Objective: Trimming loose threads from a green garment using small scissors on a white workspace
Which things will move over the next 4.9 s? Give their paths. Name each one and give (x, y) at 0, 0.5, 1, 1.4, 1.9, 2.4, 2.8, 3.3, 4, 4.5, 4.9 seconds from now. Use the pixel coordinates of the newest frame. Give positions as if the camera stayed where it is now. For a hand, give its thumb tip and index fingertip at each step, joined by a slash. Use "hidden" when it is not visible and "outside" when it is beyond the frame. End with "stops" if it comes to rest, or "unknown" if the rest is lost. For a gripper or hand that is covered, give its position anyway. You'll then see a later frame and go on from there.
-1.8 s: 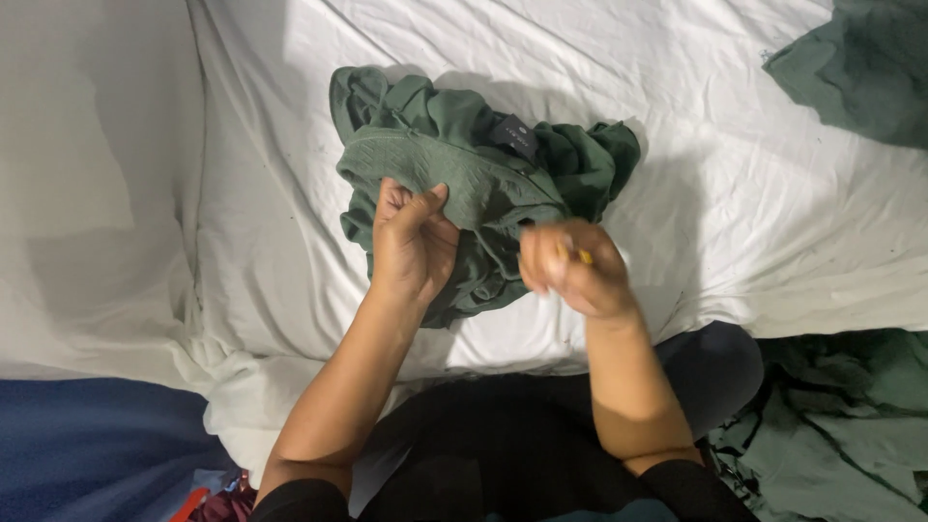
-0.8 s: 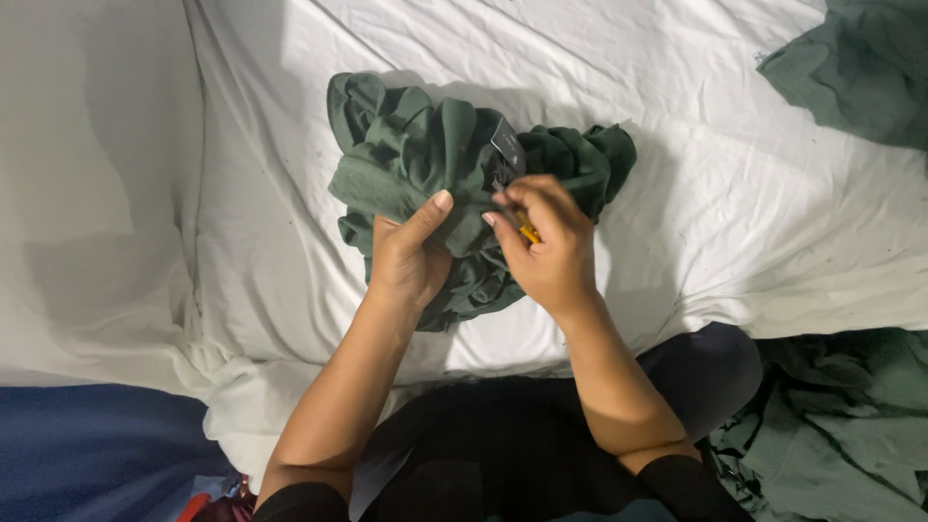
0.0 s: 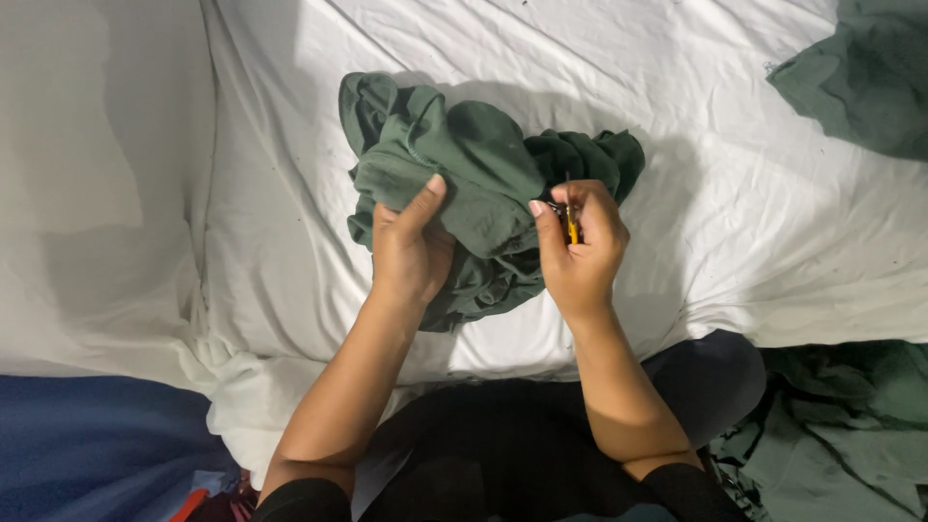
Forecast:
small yellow-handled scissors: (571, 225) (576, 235) (511, 226) (584, 198) (639, 180) (555, 194) (625, 193) (574, 236) (549, 230) (552, 226) (562, 243)
left hand: (441, 179)/(432, 153) (441, 188)/(431, 157) (404, 199)/(413, 140) (438, 193)/(412, 183) (423, 188)/(422, 178) (441, 189)/(442, 189) (431, 194)/(435, 197) (484, 229)/(474, 208) (485, 222)/(476, 175) (493, 240)/(484, 177) (491, 227)/(480, 179)
right hand: (539, 200)/(555, 201) (541, 194)/(558, 190) (486, 224)/(504, 200) (551, 188)/(559, 193) (593, 197)/(607, 163) (527, 189)/(543, 175) (590, 181)/(601, 184) (529, 212)/(548, 210) (512, 237)/(525, 219) (519, 230)/(526, 219) (534, 225)/(533, 223)

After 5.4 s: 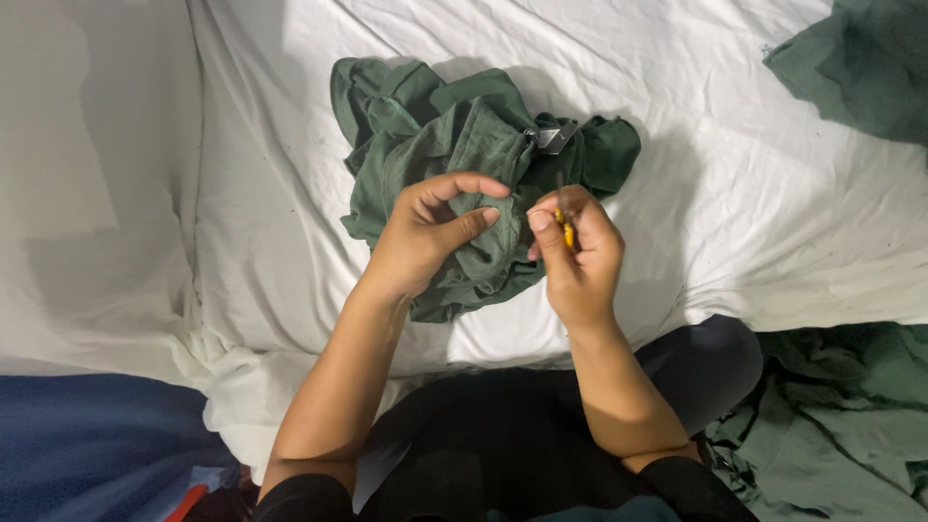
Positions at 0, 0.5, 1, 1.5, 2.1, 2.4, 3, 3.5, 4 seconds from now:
green garment: (476, 168) (477, 189) stops
small yellow-handled scissors: (564, 220) (540, 236) (527, 237) (533, 234) (526, 237) (528, 235) (525, 235) (526, 234) (531, 228)
left hand: (502, 216)/(502, 189) (500, 221)/(491, 179) (501, 222)/(491, 181) (499, 219)/(489, 177) stops
right hand: (538, 212)/(536, 218) (542, 246)/(527, 229) (531, 244)/(517, 231) stops

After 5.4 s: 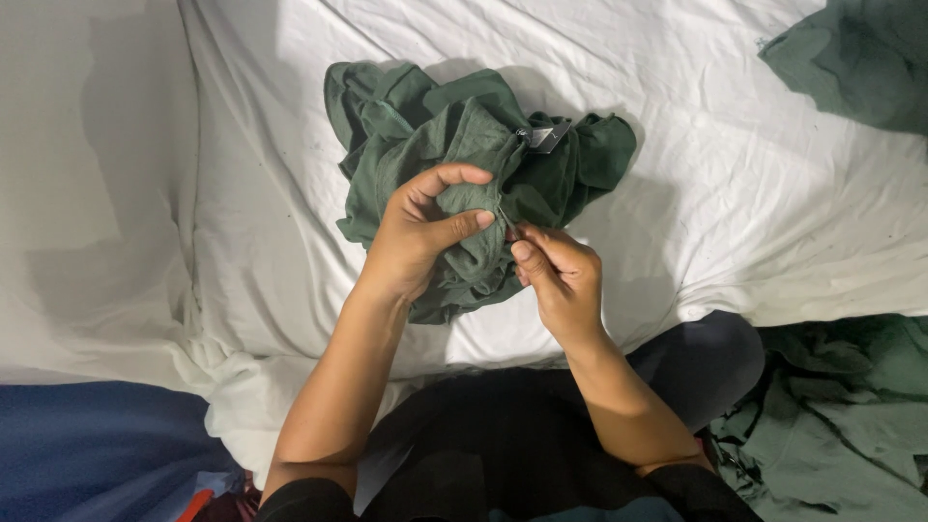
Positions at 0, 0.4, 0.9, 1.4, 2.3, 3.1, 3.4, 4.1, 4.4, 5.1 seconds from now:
small yellow-handled scissors: (516, 235) (528, 228) (549, 220) (595, 220) (554, 247) (601, 181) (531, 201) (548, 248) (571, 230) (587, 220)
left hand: (492, 219)/(482, 177) (490, 218)/(481, 176) (497, 223)/(486, 178) (501, 229)/(498, 181) (469, 229)/(467, 127) (435, 198)/(450, 165) (445, 205)/(461, 193) (476, 214)/(475, 198) (458, 217)/(468, 200) (455, 223)/(458, 194)
right hand: (517, 244)/(510, 230) (529, 239)/(514, 227) (549, 236)/(531, 220) (569, 219)/(563, 220) (520, 249)/(536, 244) (578, 183)/(579, 175) (495, 212)/(517, 177) (500, 246)/(527, 214) (526, 231)/(546, 215) (559, 209)/(571, 198)

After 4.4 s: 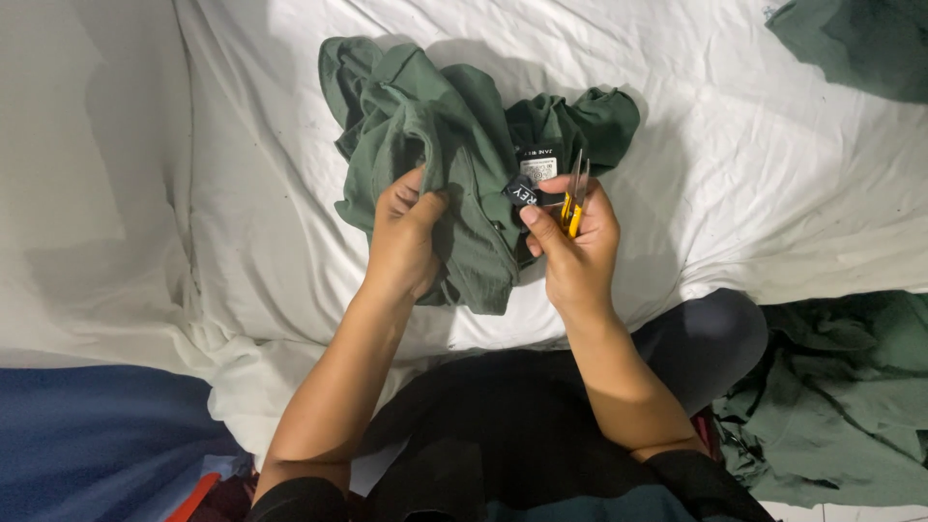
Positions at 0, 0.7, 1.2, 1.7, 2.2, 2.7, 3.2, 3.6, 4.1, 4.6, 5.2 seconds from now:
small yellow-handled scissors: (573, 203) (588, 193) (525, 242) (555, 217) (577, 192) (583, 183) (583, 191) (574, 202) (600, 193) (609, 196) (578, 220)
left hand: (457, 193)/(466, 175) (453, 199)/(456, 169) (427, 209)/(385, 141) (458, 214)/(427, 123) (449, 192)/(455, 197) (445, 194)/(455, 190) (449, 224)/(457, 185) (441, 211)/(464, 191) (411, 176)/(428, 168) (424, 211)/(448, 176) (445, 188)/(454, 197)
right hand: (526, 205)/(546, 189) (560, 182)/(572, 171) (513, 232)/(518, 216) (536, 225)/(539, 240) (551, 204)/(545, 191) (573, 192)/(558, 185) (570, 198)/(555, 190) (560, 211)/(548, 199) (568, 195)/(572, 176) (584, 199)/(584, 186) (519, 223)/(562, 162)

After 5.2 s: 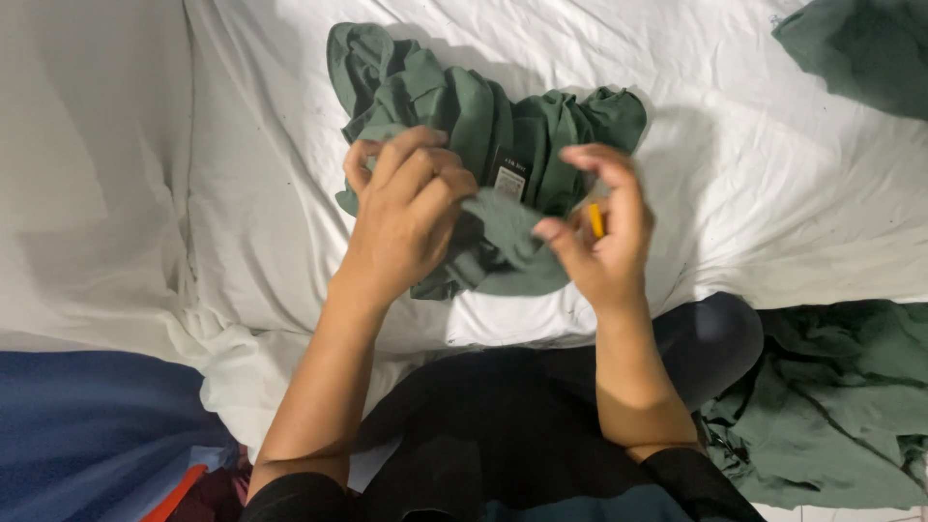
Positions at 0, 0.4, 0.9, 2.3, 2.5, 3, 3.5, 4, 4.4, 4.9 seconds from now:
green garment: (481, 160) (477, 168) (463, 162) (469, 164) (467, 165) (478, 162) (470, 162) stops
small yellow-handled scissors: (594, 218) (598, 229) (513, 287) (545, 184) (606, 166) (568, 167) (538, 344) (496, 217) (522, 210) (484, 390)
left hand: (463, 179)/(472, 188) (394, 160)/(398, 162) (398, 151)/(396, 125) (384, 158)/(433, 149) (369, 153)/(428, 150) (370, 158)/(434, 159) (356, 158)/(381, 81) (420, 178)/(400, 89) (426, 184)/(417, 92) (414, 165)/(397, 88)
right hand: (535, 218)/(581, 158) (572, 204)/(584, 205) (482, 267)/(486, 268) (493, 189)/(501, 185) (560, 172)/(564, 172) (527, 170)/(532, 150) (530, 390)/(512, 375) (462, 198)/(466, 178) (504, 189)/(497, 188) (475, 411)/(457, 410)

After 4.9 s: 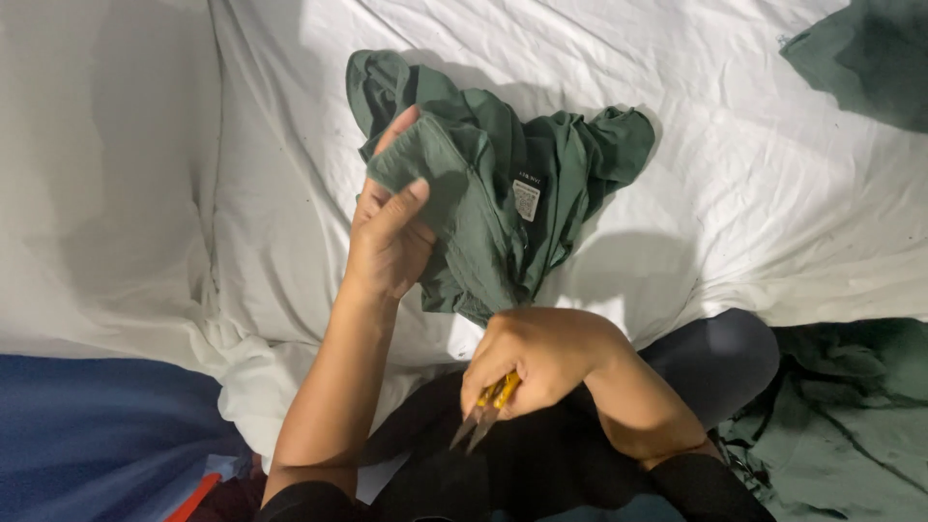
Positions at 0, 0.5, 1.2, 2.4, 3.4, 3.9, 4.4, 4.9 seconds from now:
green garment: (478, 177) (477, 183) (507, 185) (494, 189) (491, 182) (501, 182) (493, 183) (488, 188)
small yellow-handled scissors: (490, 402) (549, 239) (668, 187) (570, 214) (539, 243) (580, 219) (539, 250) (586, 218)
left hand: (424, 184)/(408, 112) (391, 176)/(418, 186) (485, 222)/(485, 174) (454, 181)/(451, 175) (468, 196)/(457, 194) (498, 225)/(499, 184) (443, 183)/(437, 178) (400, 158)/(395, 154)
right hand: (481, 422)/(463, 421) (518, 224)/(534, 210) (644, 175)/(657, 162) (521, 213)/(542, 210) (490, 259)/(521, 236) (539, 225)/(544, 210) (511, 265)/(518, 243) (541, 241)/(542, 213)

